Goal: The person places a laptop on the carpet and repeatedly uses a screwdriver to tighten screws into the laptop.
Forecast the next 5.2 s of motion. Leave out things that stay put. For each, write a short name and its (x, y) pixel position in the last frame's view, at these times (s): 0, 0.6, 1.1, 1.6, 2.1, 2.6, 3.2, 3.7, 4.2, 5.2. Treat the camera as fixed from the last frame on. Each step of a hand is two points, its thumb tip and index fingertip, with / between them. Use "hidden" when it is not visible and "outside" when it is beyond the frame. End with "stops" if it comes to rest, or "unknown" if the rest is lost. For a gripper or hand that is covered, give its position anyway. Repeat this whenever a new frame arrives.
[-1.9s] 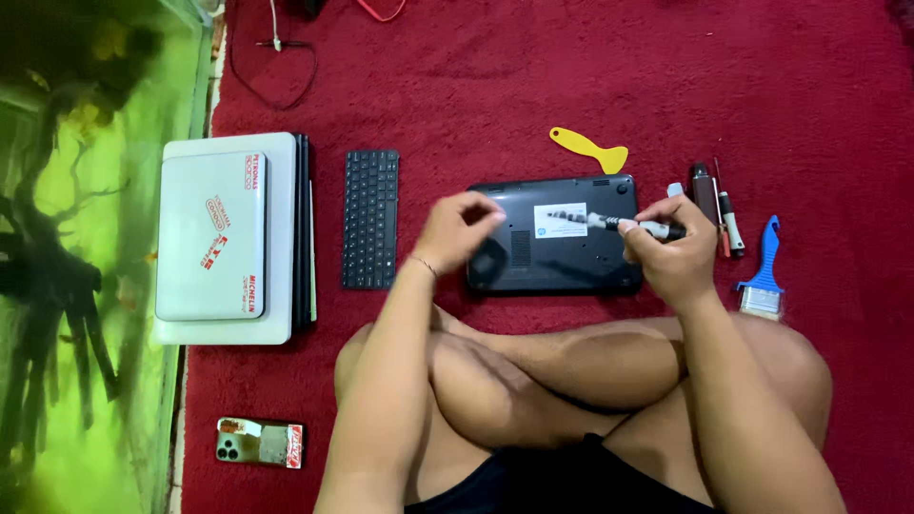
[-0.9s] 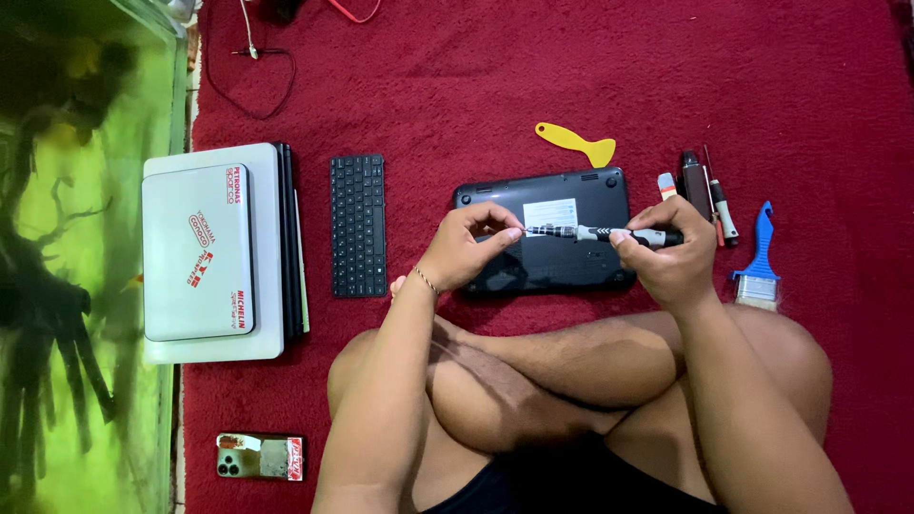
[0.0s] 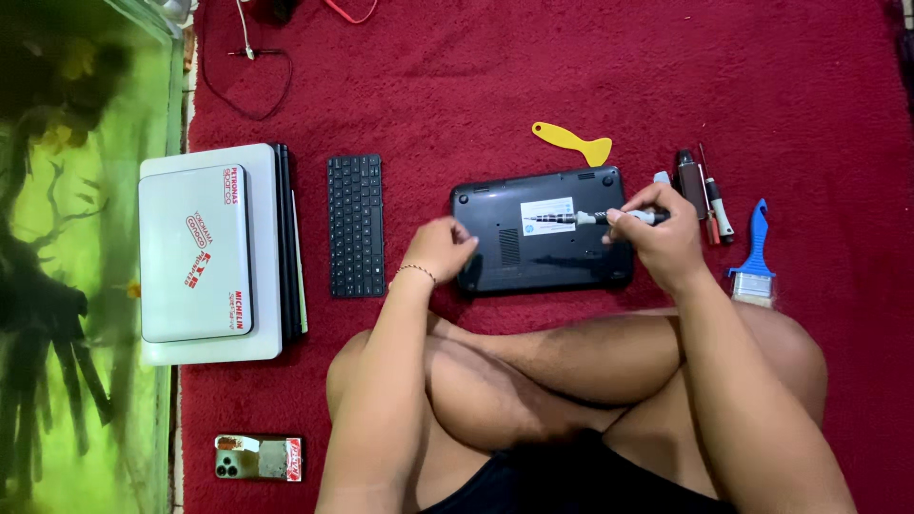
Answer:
small black laptop: (541, 231) (542, 235) (552, 203) (560, 212) (571, 225) (555, 222) (546, 225) (539, 228) (481, 225) (488, 224)
black and grey screwdriver: (597, 217) (610, 223) (653, 193) (665, 186) (640, 216) (526, 203) (523, 200) (514, 203) (472, 205) (469, 206)
left hand: (477, 235)/(472, 237) (485, 267)/(464, 282) (477, 240)/(470, 204) (490, 234)/(489, 201) (512, 240)/(508, 218) (506, 236)/(502, 214) stops
right hand: (608, 214)/(621, 209) (615, 216)/(625, 215) (673, 194)/(683, 193) (689, 190)/(702, 189) (677, 212)/(716, 184) (535, 206)/(545, 187) (526, 202)/(537, 187) (520, 203)/(531, 185) (462, 210)/(485, 183) (463, 215)/(474, 171)

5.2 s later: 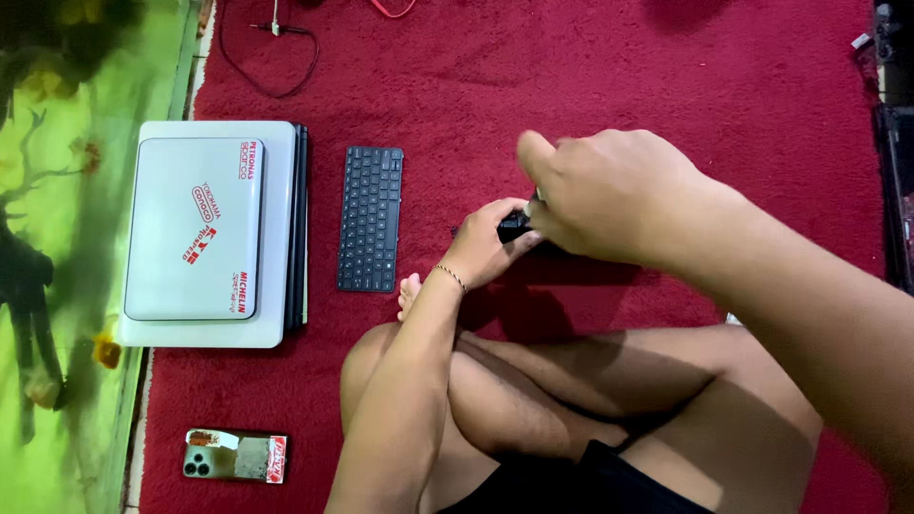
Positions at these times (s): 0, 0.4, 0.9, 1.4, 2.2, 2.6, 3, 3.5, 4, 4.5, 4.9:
small black laptop: (520, 227) (547, 236) (550, 240) (566, 240) (560, 242) (550, 241) (605, 222) (610, 239) (573, 277) (568, 281) (565, 279)
black and grey screwdriver: (537, 201) (533, 205) (541, 196) (532, 205) (536, 199) (529, 209) (604, 278) (640, 284) (448, 190) stops
left hand: (541, 234)/(536, 214) (543, 235)/(526, 223) (541, 232)/(529, 216) (541, 234)/(532, 207) (541, 231)/(528, 212) (540, 230)/(528, 210) (543, 227)/(541, 205) (571, 254)/(544, 236) (561, 299)/(547, 282) (562, 299)/(545, 281) (563, 304)/(539, 279)
right hand: (531, 209)/(546, 168) (519, 189)/(567, 173) (526, 198)/(574, 175) (523, 191)/(574, 172) (531, 201)/(560, 167) (540, 200)/(560, 178) (596, 286)/(616, 273) (650, 293)/(681, 282) (439, 200)/(448, 187) stops

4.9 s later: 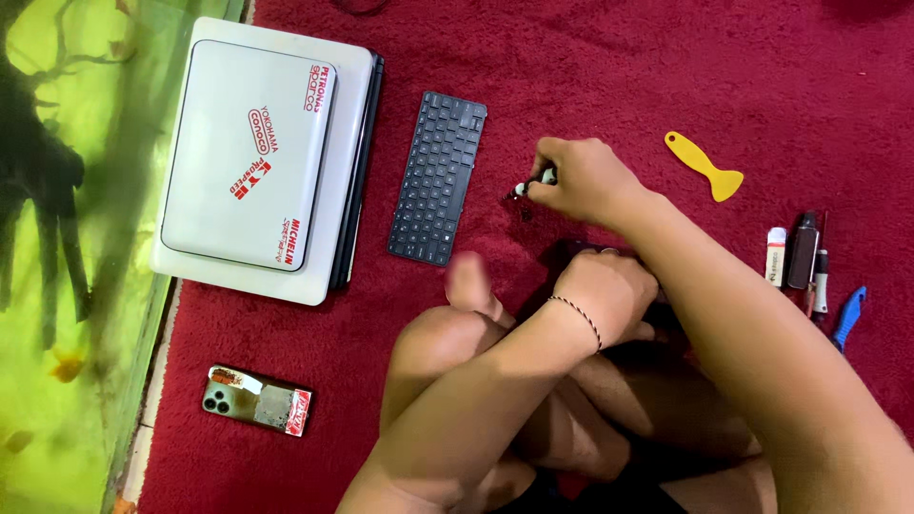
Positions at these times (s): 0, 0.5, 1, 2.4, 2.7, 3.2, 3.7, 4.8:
small black laptop: (658, 306) (688, 288) (743, 283) (720, 271) (723, 271) (724, 270) (723, 270) (732, 268)
black and grey screwdriver: (540, 180) (573, 163) (800, 220) (778, 236) (779, 238) (782, 237) (792, 237) (811, 272)
left hand: (649, 333)/(625, 298) (674, 309)/(662, 274) (709, 249)/(704, 236) (685, 213)/(690, 204) (685, 211)/(685, 207) (684, 215)/(687, 208) (686, 221)/(694, 214) (693, 234)/(694, 227)
right hand: (527, 190)/(539, 176) (574, 175)/(585, 156) (831, 223)/(851, 227) (813, 234)/(824, 244) (814, 236)/(824, 245) (814, 237)/(822, 244) (825, 238)/(840, 241) (821, 283)/(860, 266)

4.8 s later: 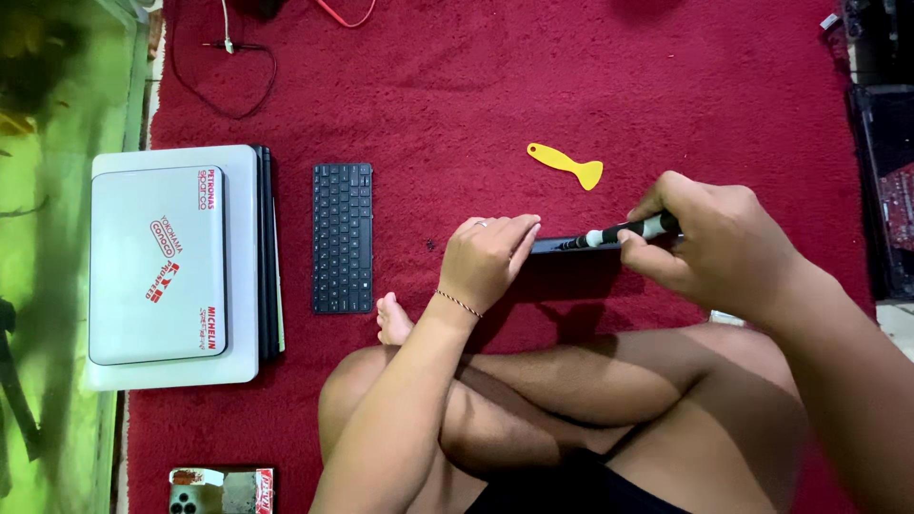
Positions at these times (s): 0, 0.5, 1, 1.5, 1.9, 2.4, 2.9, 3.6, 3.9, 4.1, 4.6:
small black laptop: (574, 247) (571, 249) (555, 247) (554, 250) (554, 248) (553, 249) (550, 249) (551, 246) (581, 242) (578, 241) (571, 245)
black and grey screwdriver: (617, 234) (611, 234) (596, 241) (590, 237) (572, 244) (572, 242) (578, 239) (577, 234) (638, 203) (634, 206) (608, 225)
left hand: (535, 227)/(534, 221) (536, 230)/(536, 223) (534, 228)/(533, 222) (532, 230)/(533, 225) (531, 228)/(530, 222) (529, 227)/(529, 225) (531, 230)/(532, 223) (531, 226)/(530, 219) (524, 224)/(528, 216) (516, 216)/(525, 207) (522, 221)/(523, 209)
right hand: (625, 240)/(647, 219) (620, 242)/(636, 219) (574, 248)/(644, 236) (575, 244)/(624, 219) (571, 242)/(619, 222) (577, 233)/(619, 215) (571, 239)/(609, 213) (568, 248)/(600, 222) (632, 228)/(648, 209) (642, 205)/(667, 198) (617, 224)/(644, 216)

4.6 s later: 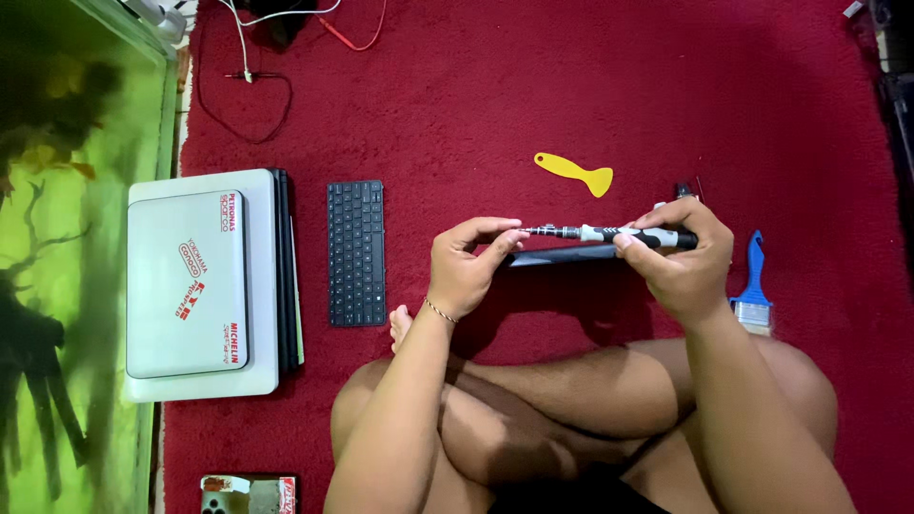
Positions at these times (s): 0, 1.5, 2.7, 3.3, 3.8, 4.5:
small black laptop: (571, 256) (578, 256) (578, 257) (576, 256) (590, 256) (591, 258)
black and grey screwdriver: (610, 234) (611, 238) (613, 239) (620, 237) (715, 240) (692, 241)
left hand: (522, 233)/(522, 221) (523, 238)/(529, 229) (518, 238)/(524, 225) (516, 235)/(522, 224) (534, 254)/(538, 251) (534, 254)/(537, 251)
right hand: (619, 233)/(647, 224) (623, 236)/(644, 227) (622, 236)/(645, 228) (634, 235)/(658, 225) (717, 247)/(749, 227) (691, 252)/(712, 234)

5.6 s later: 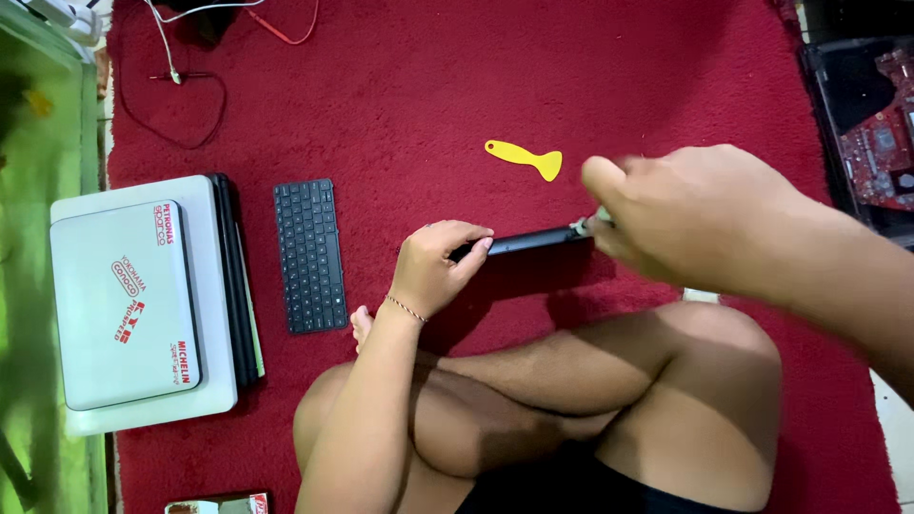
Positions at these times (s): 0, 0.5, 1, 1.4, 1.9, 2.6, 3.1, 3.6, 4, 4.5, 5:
black and grey screwdriver: (597, 220) (601, 216) (596, 222) (595, 216) (610, 214) (567, 221) (567, 220) (567, 223) (567, 223) (610, 204) (708, 196)
left hand: (486, 241)/(490, 238) (488, 242)/(491, 238) (487, 240)/(491, 237) (488, 241)/(492, 238) (486, 234)/(489, 230) (484, 233)/(482, 225) (482, 232)/(479, 224) (483, 234)/(481, 226) (484, 235)/(482, 226) (500, 260)/(490, 222) (500, 264)/(496, 239)
right hand: (596, 236)/(609, 194) (599, 227)/(617, 189) (598, 223)/(630, 196) (581, 218)/(628, 193) (597, 226)/(638, 199) (570, 225)/(584, 210) (575, 219)/(590, 208) (571, 224)/(584, 211) (572, 223)/(585, 211) (625, 201)/(650, 194) (714, 204)/(733, 185)

